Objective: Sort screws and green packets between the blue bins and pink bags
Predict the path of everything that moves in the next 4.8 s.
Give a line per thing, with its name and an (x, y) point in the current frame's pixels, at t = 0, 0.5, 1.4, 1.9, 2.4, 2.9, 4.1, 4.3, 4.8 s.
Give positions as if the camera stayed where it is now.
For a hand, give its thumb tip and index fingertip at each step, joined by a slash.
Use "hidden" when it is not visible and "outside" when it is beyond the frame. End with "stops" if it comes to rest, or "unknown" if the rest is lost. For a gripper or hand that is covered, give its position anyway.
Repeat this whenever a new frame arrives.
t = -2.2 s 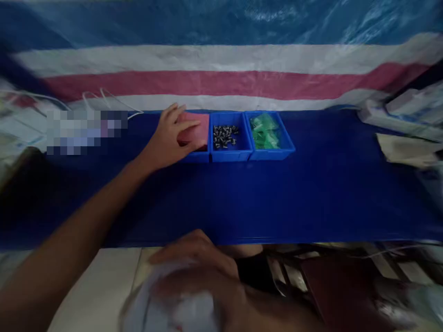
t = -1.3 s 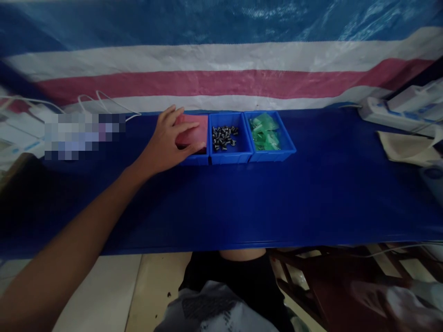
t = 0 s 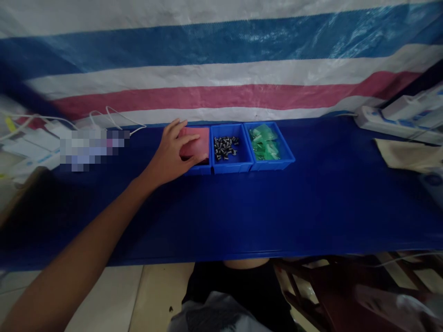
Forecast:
left hand: (204, 158)/(198, 138) (216, 166)/(217, 158) (215, 167)/(221, 164) stops

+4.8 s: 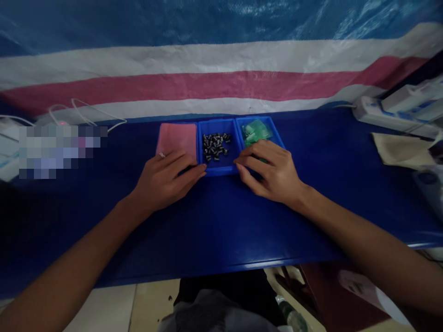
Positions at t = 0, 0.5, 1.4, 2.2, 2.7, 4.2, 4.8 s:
left hand: (203, 170)/(205, 170) (204, 170)/(207, 170) (204, 172)/(207, 169) (204, 171)/(206, 170) (205, 173)/(207, 171) (184, 158)/(199, 153) (206, 169)/(207, 168)
right hand: (236, 164)/(233, 167) (234, 166)/(233, 169) (230, 166)/(232, 170) (231, 166)/(233, 171) (231, 165)/(232, 172) (247, 156)/(243, 165) (232, 164)/(233, 169)

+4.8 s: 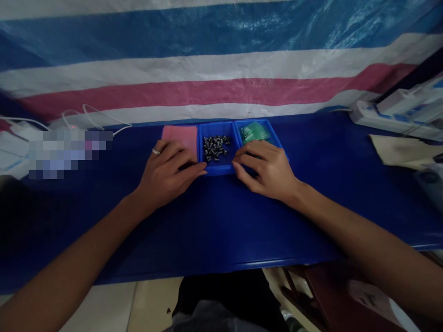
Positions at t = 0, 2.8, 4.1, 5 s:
stack of pink plastic bags: (181, 140) (185, 132) (195, 226) (195, 225)
left hand: (207, 169)/(207, 168) (128, 106)/(147, 105) (183, 219)/(166, 182) (195, 257)/(194, 218)
right hand: (232, 164)/(233, 169) (179, 71)/(188, 103) (204, 255)/(180, 197) (205, 257)/(190, 202)

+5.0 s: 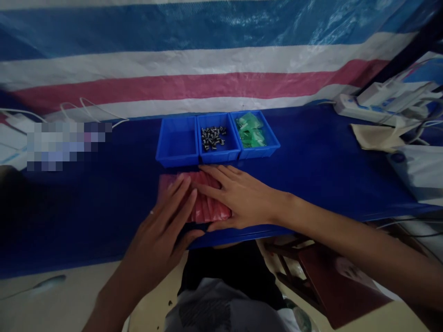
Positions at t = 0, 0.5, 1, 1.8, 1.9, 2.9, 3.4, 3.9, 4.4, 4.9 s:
stack of pink plastic bags: (196, 198) (213, 195) (209, 191) (204, 188) (206, 188) (207, 186) (217, 184) (207, 186) (213, 181) (219, 177)
left hand: (196, 228)/(195, 190) (236, 221)/(225, 173) (255, 222)/(243, 174) (235, 207)/(243, 180) (239, 204)/(245, 178) (248, 202)/(249, 185) (204, 208)/(207, 184) (191, 214)/(189, 180) (181, 210)/(186, 189) (183, 209)/(186, 183)
right hand: (205, 232)/(190, 185) (239, 229)/(230, 180) (256, 209)/(245, 188) (262, 202)/(252, 188) (262, 200)/(253, 187) (268, 193)/(251, 185) (230, 207)/(225, 186) (214, 207)/(205, 193) (198, 205)/(189, 190) (195, 206)/(185, 189)

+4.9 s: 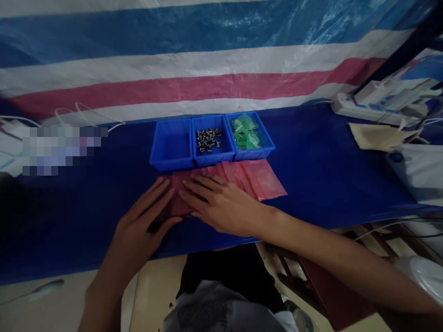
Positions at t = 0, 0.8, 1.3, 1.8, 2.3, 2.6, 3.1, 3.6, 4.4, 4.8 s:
left hand: (178, 213)/(180, 188) (197, 208)/(202, 189) (220, 210)/(220, 186) (239, 202)/(243, 184) (249, 200)/(244, 182) (246, 204)/(244, 183) (176, 206)/(184, 185) (210, 210)/(208, 184) (196, 163)/(198, 151) (196, 163)/(198, 152)
right hand: (190, 210)/(180, 192) (248, 200)/(241, 187) (252, 202)/(240, 184) (264, 199)/(260, 184) (264, 197)/(254, 185) (264, 196)/(254, 178) (245, 199)/(240, 186) (239, 204)/(236, 189) (209, 143)/(203, 144) (214, 137)/(208, 140)

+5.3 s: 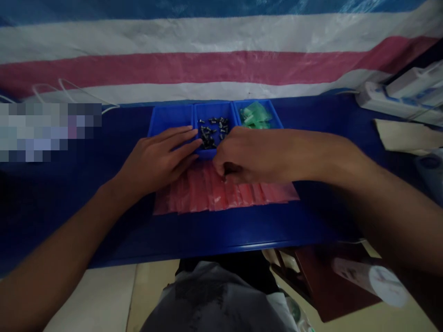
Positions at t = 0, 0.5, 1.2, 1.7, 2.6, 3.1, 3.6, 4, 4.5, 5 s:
small bunch of dark screws: hidden hidden hidden hidden hidden (223, 143) (209, 177) stops
left hand: (196, 153)/(200, 144) (200, 152)/(200, 141) (197, 155)/(204, 145) (197, 156)/(204, 145) (195, 154)/(204, 142) (176, 137)/(191, 121) (190, 148)/(202, 139) (196, 154)/(202, 145) stops
right hand: (229, 167)/(234, 178) (212, 126)/(211, 129) (212, 138)/(209, 141) (213, 131)/(208, 128) (212, 139)/(206, 141) (228, 152)/(219, 148) (217, 154)/(212, 168) (218, 135)/(211, 137) (214, 140)/(206, 145) (210, 141)/(203, 147)

